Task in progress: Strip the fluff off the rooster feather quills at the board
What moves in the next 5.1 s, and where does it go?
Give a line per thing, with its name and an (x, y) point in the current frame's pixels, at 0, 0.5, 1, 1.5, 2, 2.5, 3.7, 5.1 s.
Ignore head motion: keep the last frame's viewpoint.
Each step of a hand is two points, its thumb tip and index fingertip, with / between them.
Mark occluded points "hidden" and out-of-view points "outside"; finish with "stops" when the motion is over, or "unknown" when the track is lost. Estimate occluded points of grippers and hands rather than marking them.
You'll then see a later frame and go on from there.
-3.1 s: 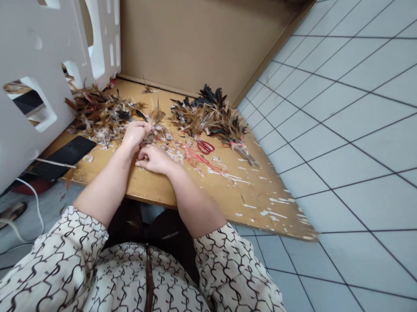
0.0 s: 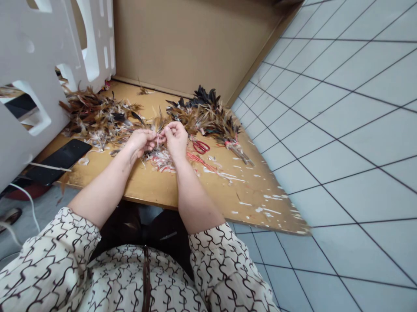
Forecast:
small bunch of brown feathers: (159, 127) (158, 127) (159, 127) (163, 133) (164, 137) (156, 139) (156, 135) (161, 126)
left hand: (158, 136)/(159, 136) (157, 139)/(160, 136) (155, 139)/(156, 136) (159, 141)/(158, 140) (160, 145)/(159, 146) (150, 144)/(151, 145) (153, 150)/(152, 150) (156, 138)/(154, 135)
right hand: (162, 124)/(166, 129) (162, 123)/(166, 128) (166, 124)/(169, 128) (174, 125)/(177, 128) (177, 126)/(179, 128) (159, 125)/(166, 129) (156, 137)/(159, 136) (154, 133)/(158, 135)

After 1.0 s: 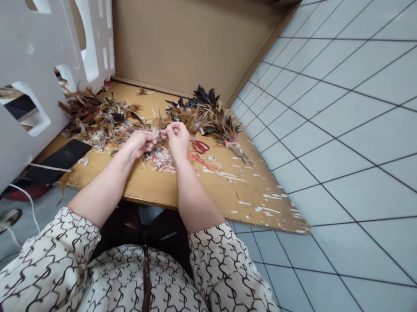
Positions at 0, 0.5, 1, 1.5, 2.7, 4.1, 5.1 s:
small bunch of brown feathers: (158, 127) (162, 133) (163, 137) (156, 139) (156, 135) (160, 126) (161, 126)
left hand: (154, 139)/(155, 136) (158, 141)/(157, 140) (159, 145)/(158, 146) (149, 144)/(151, 145) (152, 150)/(151, 150) (155, 138)/(154, 135) (157, 139)/(155, 137)
right hand: (165, 124)/(168, 127) (173, 125)/(176, 128) (176, 126)/(178, 128) (158, 125)/(165, 129) (155, 137)/(159, 136) (153, 133)/(157, 135) (155, 127)/(157, 134)

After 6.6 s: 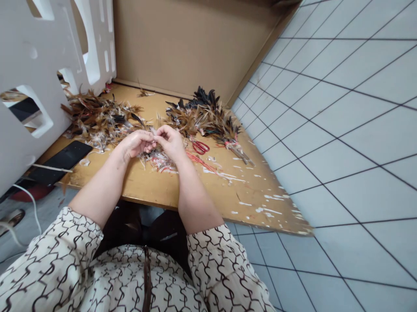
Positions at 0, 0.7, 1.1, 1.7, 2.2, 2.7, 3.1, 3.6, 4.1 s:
small bunch of brown feathers: (159, 126) (159, 128) (157, 128) (159, 129) (157, 132) (156, 135) (156, 135) (155, 134) (149, 130)
left hand: (154, 141)/(155, 141) (159, 140)/(154, 136) (159, 133)/(155, 134) (160, 134)/(156, 136) (154, 140)/(155, 134) (154, 142)/(158, 137) (157, 138)/(159, 136) (156, 134)/(156, 134) (150, 131)/(149, 130)

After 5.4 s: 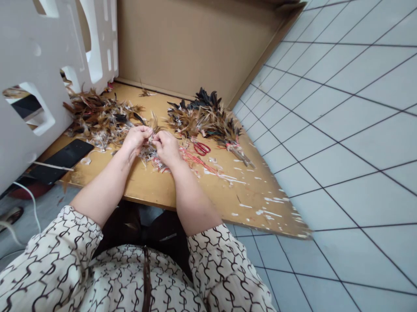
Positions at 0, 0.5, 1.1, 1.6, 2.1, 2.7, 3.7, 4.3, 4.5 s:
small bunch of brown feathers: (154, 127) (153, 126) (155, 126) (154, 123) (186, 123) (176, 127) (169, 137) stops
curved black feather: (138, 117) (138, 117) (138, 117) (138, 117) (138, 117) (138, 119) (158, 121) (158, 127) (158, 109)
left hand: (156, 131)/(150, 133) (154, 131)/(149, 133) (154, 130)/(149, 131) (154, 131)/(149, 129) (138, 126)/(136, 123) (141, 145)/(145, 143) (153, 137)/(150, 139) (147, 137)/(148, 139) (150, 130)/(150, 131)
right hand: (154, 141)/(153, 144) (152, 143)/(151, 145) (147, 138)/(150, 143) (148, 136)/(153, 142) (184, 131)/(184, 132) (173, 131)/(175, 129) (171, 140)/(166, 138) (173, 132)/(174, 133) unknown

